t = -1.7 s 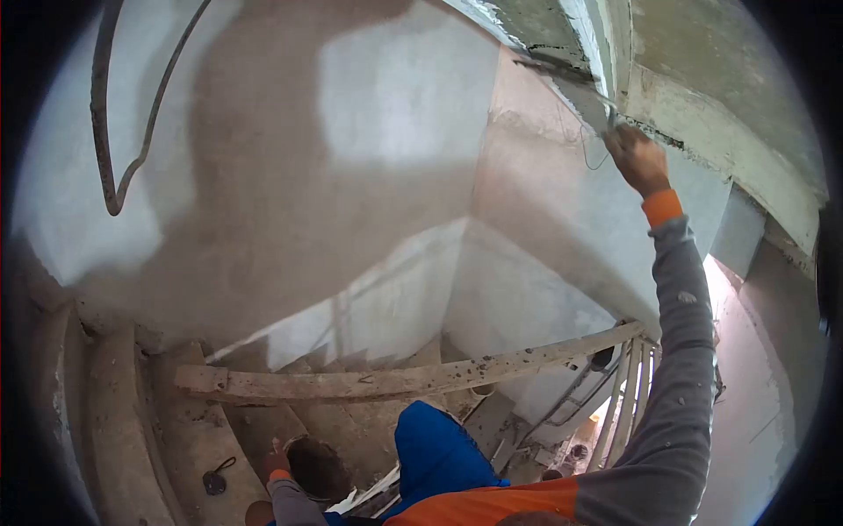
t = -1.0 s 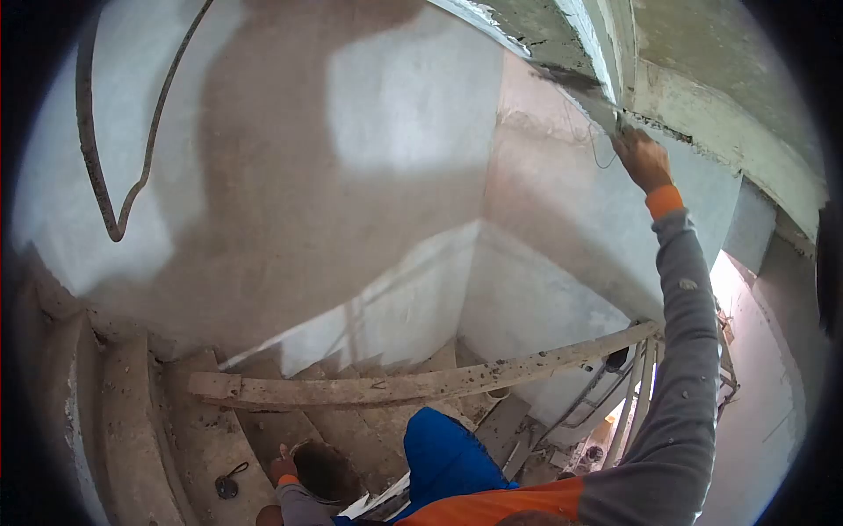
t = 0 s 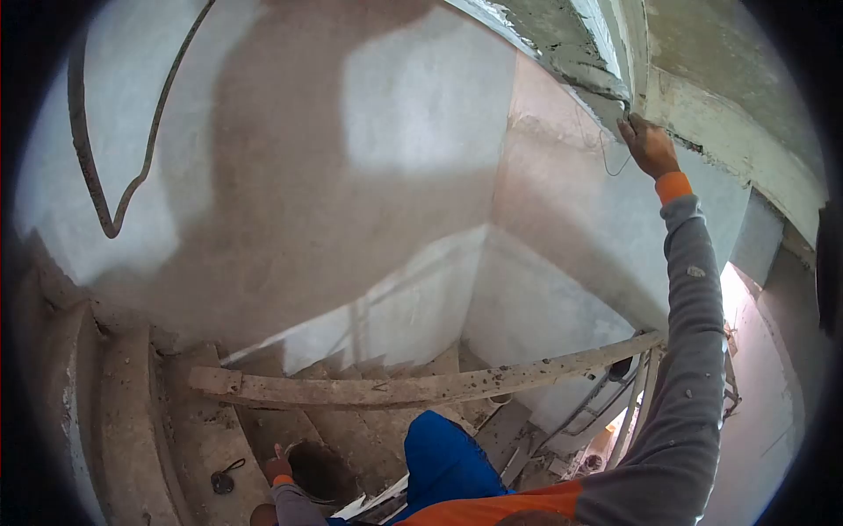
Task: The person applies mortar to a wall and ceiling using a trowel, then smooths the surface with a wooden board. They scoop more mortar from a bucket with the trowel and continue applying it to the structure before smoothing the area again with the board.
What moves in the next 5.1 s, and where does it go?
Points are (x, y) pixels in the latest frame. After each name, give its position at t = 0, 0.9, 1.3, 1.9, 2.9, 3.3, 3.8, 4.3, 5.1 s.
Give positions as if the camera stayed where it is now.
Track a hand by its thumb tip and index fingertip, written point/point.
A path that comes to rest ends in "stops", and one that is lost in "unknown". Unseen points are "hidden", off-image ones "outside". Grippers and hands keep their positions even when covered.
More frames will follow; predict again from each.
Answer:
pointed steel trowel with wooden handle: (607, 96) (665, 91) (595, 221) (441, 309) (417, 338) (387, 301) (293, 207) (221, 216) (163, 227)
black mortar bucket: (317, 472) (316, 473) (309, 476) (302, 480) stops
left hand: (275, 446)/(276, 465) (275, 449)/(271, 464) (269, 460)/(258, 467) unknown
right hand: (623, 123)/(632, 123) (689, 154)/(696, 145) (594, 271)/(597, 285) (452, 349)/(447, 364) (425, 381)/(431, 394) (421, 325)/(427, 319) (298, 108)/(304, 107) (223, 97)/(226, 96) (137, 118)/(129, 110)

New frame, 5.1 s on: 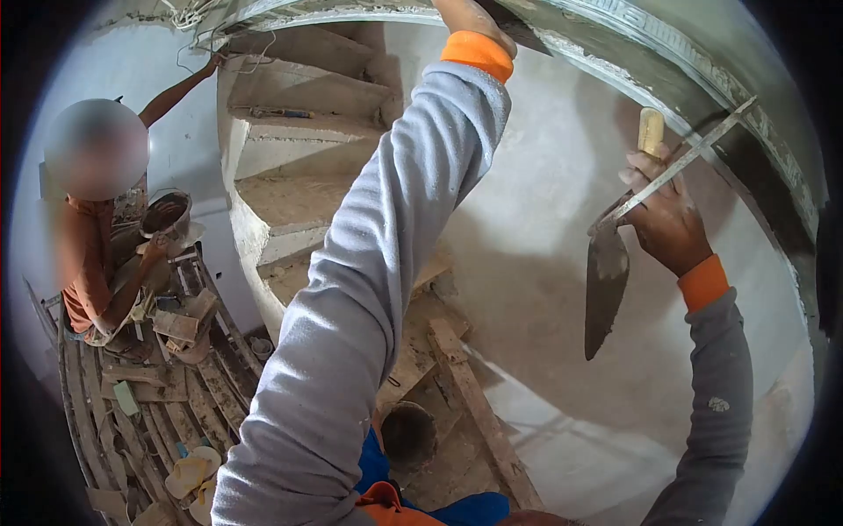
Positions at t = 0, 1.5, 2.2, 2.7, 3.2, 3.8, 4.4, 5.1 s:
pointed steel trowel with wooden handle: (607, 266) (514, 471) (517, 473) (518, 470) (479, 482) (484, 455) (492, 453) (514, 458)
left hand: outside (483, 158)/(471, 113) (347, 353)/(339, 321) (331, 352)/(339, 323) (331, 356)/(341, 322) (338, 358)/(340, 325) (339, 354)/(339, 327) (350, 359)/(343, 322)
right hand: (630, 212)/(629, 205) (505, 460)/(506, 457) (481, 474)/(473, 477) (487, 474)/(477, 480) (475, 477)/(466, 485) (460, 471)/(459, 475) (465, 474)/(475, 465) (481, 479)/(487, 475)

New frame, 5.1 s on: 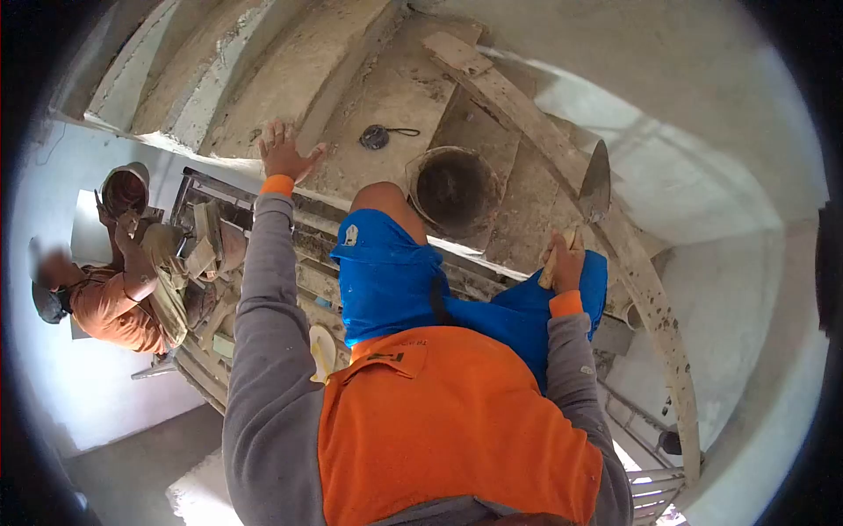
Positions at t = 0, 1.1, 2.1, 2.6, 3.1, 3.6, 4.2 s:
pointed steel trowel with wooden handle: (594, 195) (586, 209) (499, 184) (403, 143) (406, 122) (417, 146) (431, 137)
black mortar bucket: (452, 191) (474, 190) (416, 133) (411, 132) stops
left hand: (323, 150)/(289, 120) (445, 166)/(443, 154) (370, 97)/(367, 102) (374, 107)/(381, 95) (369, 92)/(362, 100) (367, 94)/(361, 101) (375, 95)/(366, 101)
right hand: (556, 235)/(565, 224) (558, 252)/(569, 247) (515, 237)/(531, 222) (416, 188)/(422, 187) (431, 164)/(434, 153) (443, 180)/(446, 173) (471, 148)/(473, 147)

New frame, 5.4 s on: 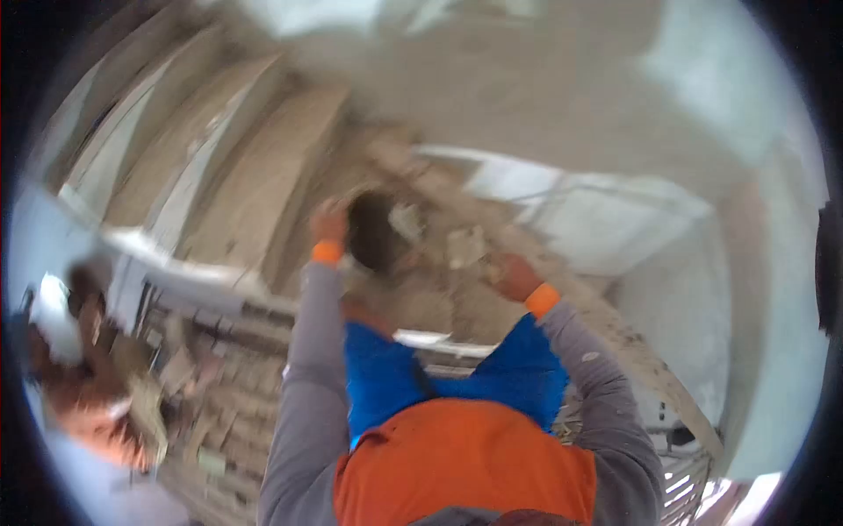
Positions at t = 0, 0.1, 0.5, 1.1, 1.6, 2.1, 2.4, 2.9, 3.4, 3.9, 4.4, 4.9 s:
pointed steel trowel with wooden handle: (468, 247) (500, 238) (700, 165) hidden hidden hidden hidden hidden hidden hidden hidden hidden
left hand: (342, 206)/(340, 200) (345, 207)/(346, 196) (348, 187)/(341, 187) (343, 183)/(337, 187) (347, 184)/(340, 185) (362, 179)/(358, 183) (357, 179)/(353, 186) (354, 180)/(350, 187) (353, 178)/(348, 181) (342, 180)/(337, 187) (344, 184)/(339, 193) (337, 182)/(332, 192)
right hand: (484, 281)/(484, 264) (516, 274)/(516, 257) (716, 249)/(732, 234) unknown

